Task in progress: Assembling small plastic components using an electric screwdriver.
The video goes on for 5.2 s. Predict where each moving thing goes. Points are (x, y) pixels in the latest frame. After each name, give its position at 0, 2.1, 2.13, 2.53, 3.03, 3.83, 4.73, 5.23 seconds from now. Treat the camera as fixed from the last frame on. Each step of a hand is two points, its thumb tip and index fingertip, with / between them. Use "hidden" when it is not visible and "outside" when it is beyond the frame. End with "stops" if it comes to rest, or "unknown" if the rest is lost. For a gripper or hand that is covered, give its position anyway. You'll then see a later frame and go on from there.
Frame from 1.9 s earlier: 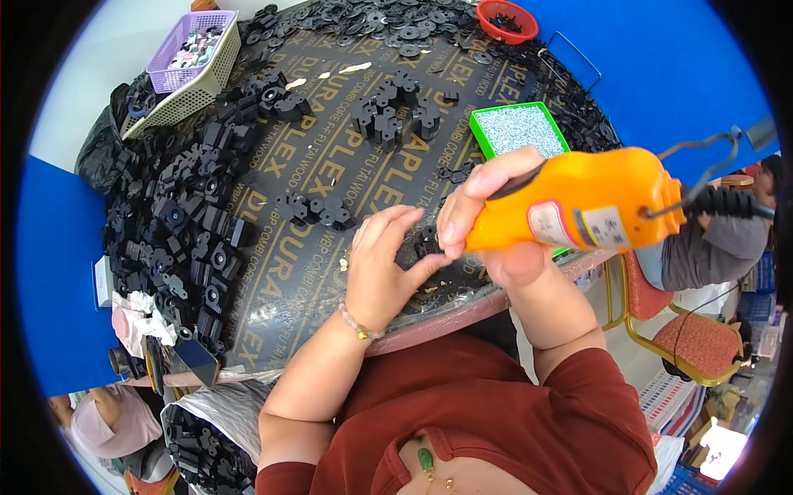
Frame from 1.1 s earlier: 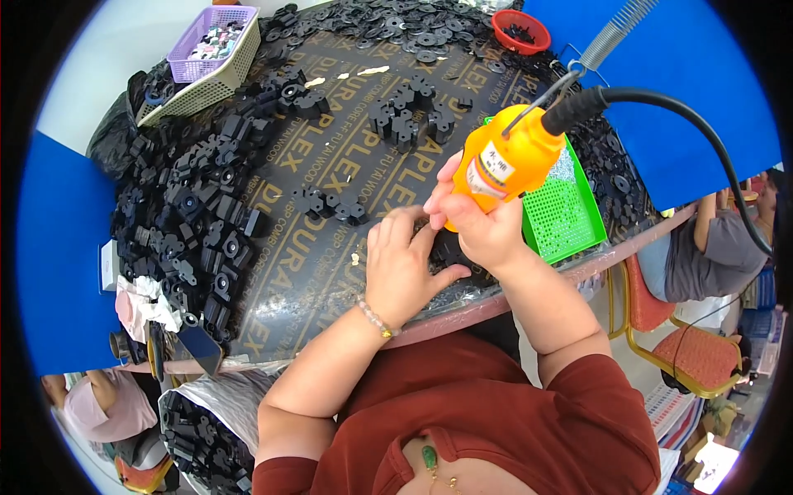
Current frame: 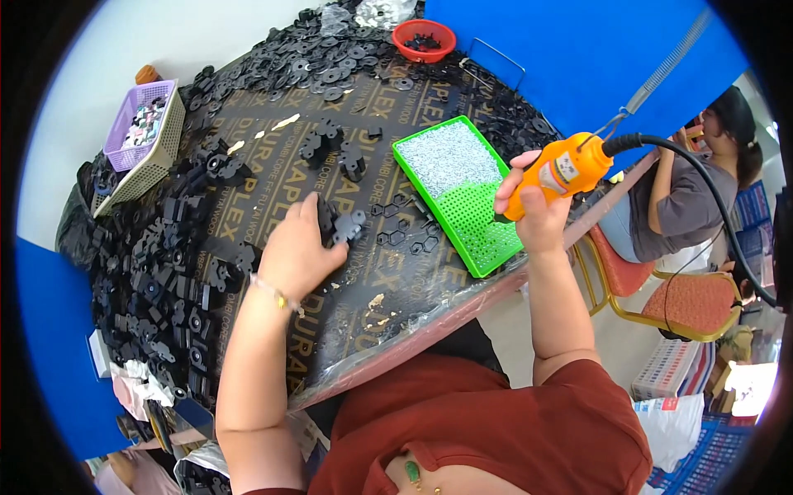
orange electric screwdriver: (555, 173) (428, 211) (441, 221) (531, 176) (560, 217) (396, 195) (527, 230) (564, 176)
black plastic component: (325, 218) (370, 287) (371, 288) (370, 280) (367, 277) (369, 281) (257, 283) (257, 283)
black plastic component: (351, 226) (333, 233) (333, 233) (333, 233) (333, 233) (333, 233) (333, 233) (347, 260)
left hand: (340, 244)/(308, 196) (380, 300)/(371, 264) (380, 301)/(371, 264) (384, 300)/(360, 248) (390, 300)/(355, 243) (392, 300)/(357, 250) (280, 302)/(240, 273) (354, 251)/(330, 206)
right hand: (520, 187)/(519, 161) (386, 264)/(373, 219) (401, 271)/(376, 221) (498, 203)/(482, 166) (537, 257)/(488, 188) (344, 256)/(337, 208) (520, 273)/(474, 208) (533, 192)/(524, 158)

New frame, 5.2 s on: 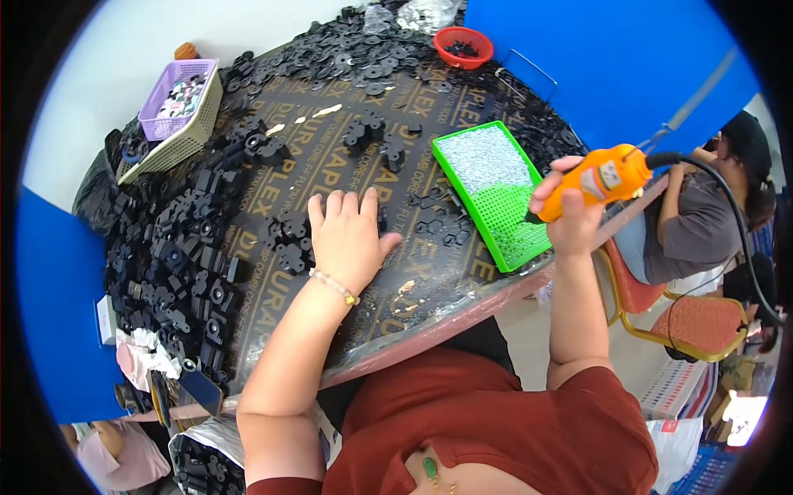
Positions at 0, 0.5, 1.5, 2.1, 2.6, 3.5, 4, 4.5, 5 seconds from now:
orange electric screwdriver: (595, 181) (573, 188) (611, 206) (473, 203) (488, 205) (573, 188) (516, 194) (474, 179) (428, 174)
black plastic component: (386, 243) (397, 270) stops
left hand: (391, 236)/(373, 190) (401, 288)/(395, 236) (404, 284)/(392, 251) (407, 285)/(395, 250) (405, 286)/(397, 250) (410, 286)/(381, 220) (414, 288)/(377, 216) stops
right hand: (567, 192)/(560, 163) (543, 206)/(535, 174) (598, 232)/(564, 177) (429, 250)/(413, 208) (439, 256)/(414, 203) (546, 202)/(536, 175) (477, 235)/(442, 179) (409, 229)/(403, 181) (375, 227)/(378, 195)

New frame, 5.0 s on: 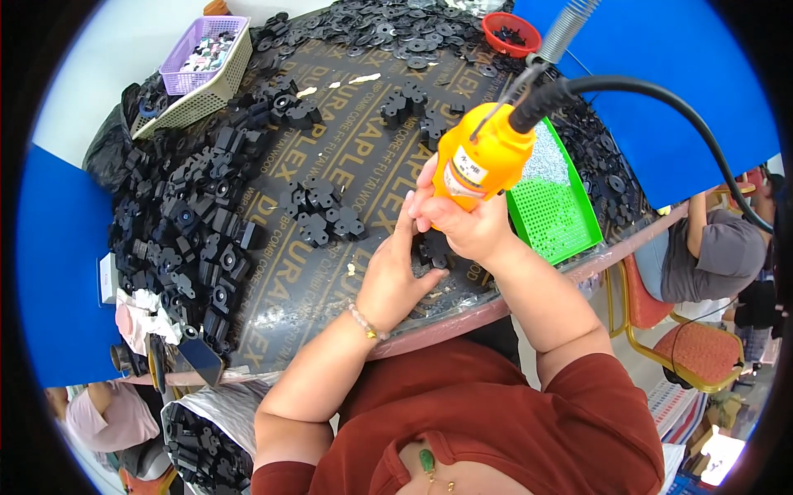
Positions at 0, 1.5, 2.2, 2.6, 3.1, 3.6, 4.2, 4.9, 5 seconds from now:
orange electric screwdriver: (477, 158) (621, 208) (649, 226) (560, 204) (499, 177) (620, 204) (608, 192) (583, 255) (570, 252)
black plastic component: (430, 251) (354, 180) stops
black plastic component: (395, 108) (430, 261) (429, 258) (433, 261) (437, 261) (437, 260) stops
left hand: (439, 274)/(408, 194) (434, 284)/(416, 227) (439, 287)/(421, 232) (445, 287)/(430, 236) (448, 288)/(429, 240) (449, 286)/(430, 237) (446, 286)/(427, 231) stops
right hand: (414, 209)/(418, 173) (596, 222)/(582, 183) (634, 250)/(611, 191) (515, 256)/(472, 178) (436, 230)/(433, 183) (595, 220)/(548, 175) (577, 201)/(570, 172) (540, 319)/(503, 230) (509, 330)/(489, 238)

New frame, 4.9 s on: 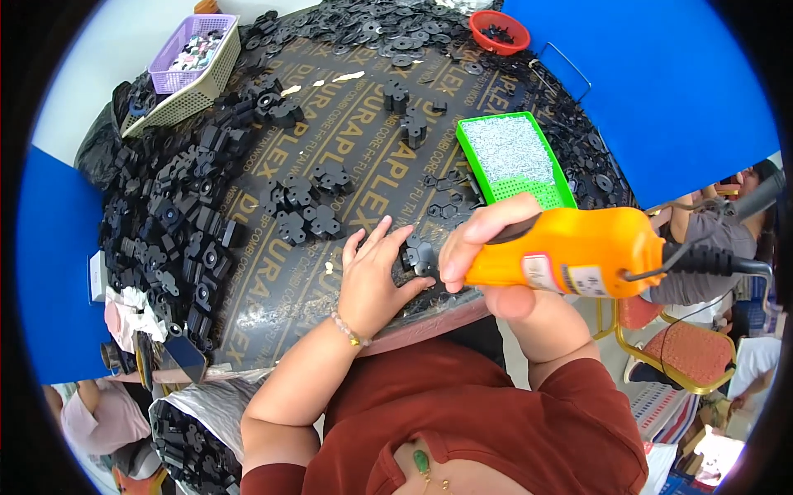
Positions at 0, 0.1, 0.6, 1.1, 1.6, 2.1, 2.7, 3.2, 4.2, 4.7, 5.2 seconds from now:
orange electric screwdriver: (558, 254) (543, 251) (484, 230) (617, 255) (628, 220) (596, 195) (621, 214) (508, 169) (432, 145) (594, 184) (603, 205)
black plastic component: (420, 256) (419, 254) (413, 263) (379, 223) (346, 183) (316, 148) stops
black plastic component: (395, 95) (395, 95) (395, 95) (395, 95) (394, 95) (403, 255) (399, 259) (397, 245) (405, 249) stops
left hand: (424, 282)/(411, 230) (423, 281)/(411, 230) (424, 277)/(415, 232) (383, 220)/(354, 178) (392, 109)/(398, 86) (392, 269)/(417, 227) (397, 269)/(403, 206) (414, 272)/(370, 194) (413, 275)/(373, 199) (414, 274)/(397, 220) (414, 275)/(397, 221)
right hand: (509, 320)/(472, 228) (478, 331)/(458, 236) (423, 286)/(425, 230) (605, 302)/(553, 215) (606, 231)/(591, 187) (569, 208)/(558, 172) (601, 231)/(582, 178) (447, 223)/(418, 155) (372, 205)/(377, 157) (559, 191)/(549, 168) (578, 219)/(562, 182)

